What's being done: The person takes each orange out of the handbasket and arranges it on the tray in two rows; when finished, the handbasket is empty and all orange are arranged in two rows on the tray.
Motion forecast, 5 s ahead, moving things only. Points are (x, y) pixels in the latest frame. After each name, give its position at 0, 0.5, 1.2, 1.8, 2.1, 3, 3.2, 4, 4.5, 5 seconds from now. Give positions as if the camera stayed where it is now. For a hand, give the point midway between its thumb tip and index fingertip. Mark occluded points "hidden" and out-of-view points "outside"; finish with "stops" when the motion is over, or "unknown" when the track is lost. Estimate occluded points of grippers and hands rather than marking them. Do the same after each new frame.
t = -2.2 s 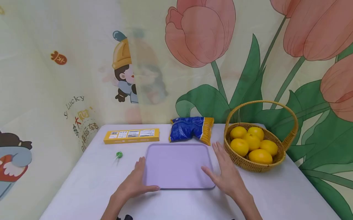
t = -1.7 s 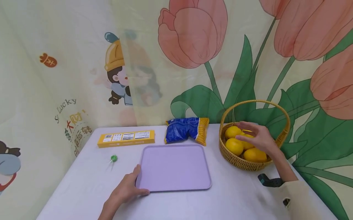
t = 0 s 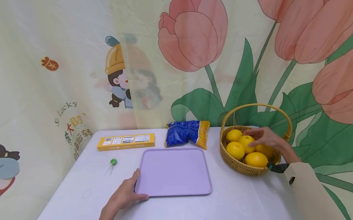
orange: (247, 144) (248, 136) (211, 144) (161, 147) (154, 150) stops
right hand: (246, 139) (250, 129) (212, 137) (161, 141) (153, 145) (152, 147) (152, 147) (184, 139) (246, 121) (252, 128)

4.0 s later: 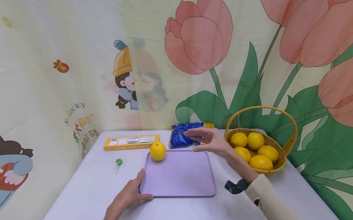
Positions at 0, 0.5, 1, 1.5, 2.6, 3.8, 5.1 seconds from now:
orange: (255, 141) (255, 141) (255, 141) (253, 142) (254, 132) (211, 138) (181, 150)
right hand: (189, 140) (250, 124) (257, 130) (253, 136) (253, 127) (210, 133) (178, 147)

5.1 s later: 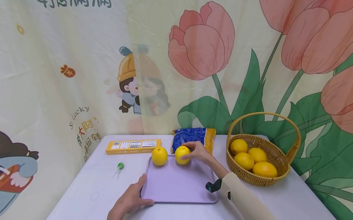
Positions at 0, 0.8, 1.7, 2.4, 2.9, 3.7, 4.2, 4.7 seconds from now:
orange: (239, 147) (239, 147) (239, 147) (238, 147) (237, 147) (242, 140) (247, 138) (234, 142)
right hand: (180, 152) (181, 151) (239, 134) (241, 143) (236, 143) (241, 137) (247, 134) (234, 138)

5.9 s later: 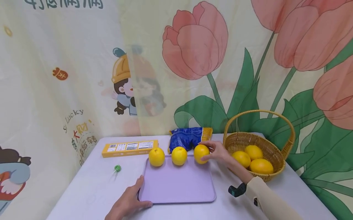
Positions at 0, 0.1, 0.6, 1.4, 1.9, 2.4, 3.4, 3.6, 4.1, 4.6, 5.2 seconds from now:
orange: (240, 159) (240, 159) (240, 159) (240, 159) (238, 153) (236, 146) (233, 148) (233, 146) (234, 143) (236, 139) (215, 158)
right hand: (199, 151) (199, 152) (198, 152) (209, 150) (237, 144) (241, 139) (233, 144) (232, 143) (232, 140) (235, 135) (212, 155)

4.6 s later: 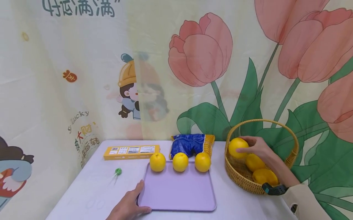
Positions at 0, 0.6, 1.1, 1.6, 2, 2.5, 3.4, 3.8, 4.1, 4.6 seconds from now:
orange: (238, 148) (217, 166) (174, 176) (154, 187) (153, 188) (155, 188) (159, 186) (162, 186) (167, 187) (159, 190)
right hand: (237, 144) (213, 162) (171, 173) (151, 185) (150, 185) (151, 186) (157, 185) (159, 185) (163, 189) (154, 189)

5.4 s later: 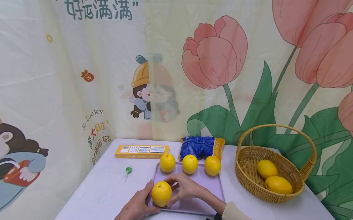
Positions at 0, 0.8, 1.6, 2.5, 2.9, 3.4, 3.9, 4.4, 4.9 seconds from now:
orange: (267, 169) (267, 169) (267, 169) (263, 167) (257, 164) (257, 164) (256, 164) (257, 159) (251, 162)
right hand: (163, 194) (174, 182) (259, 155) (258, 164) (251, 157) (253, 162) (253, 161) (255, 156) (248, 157)

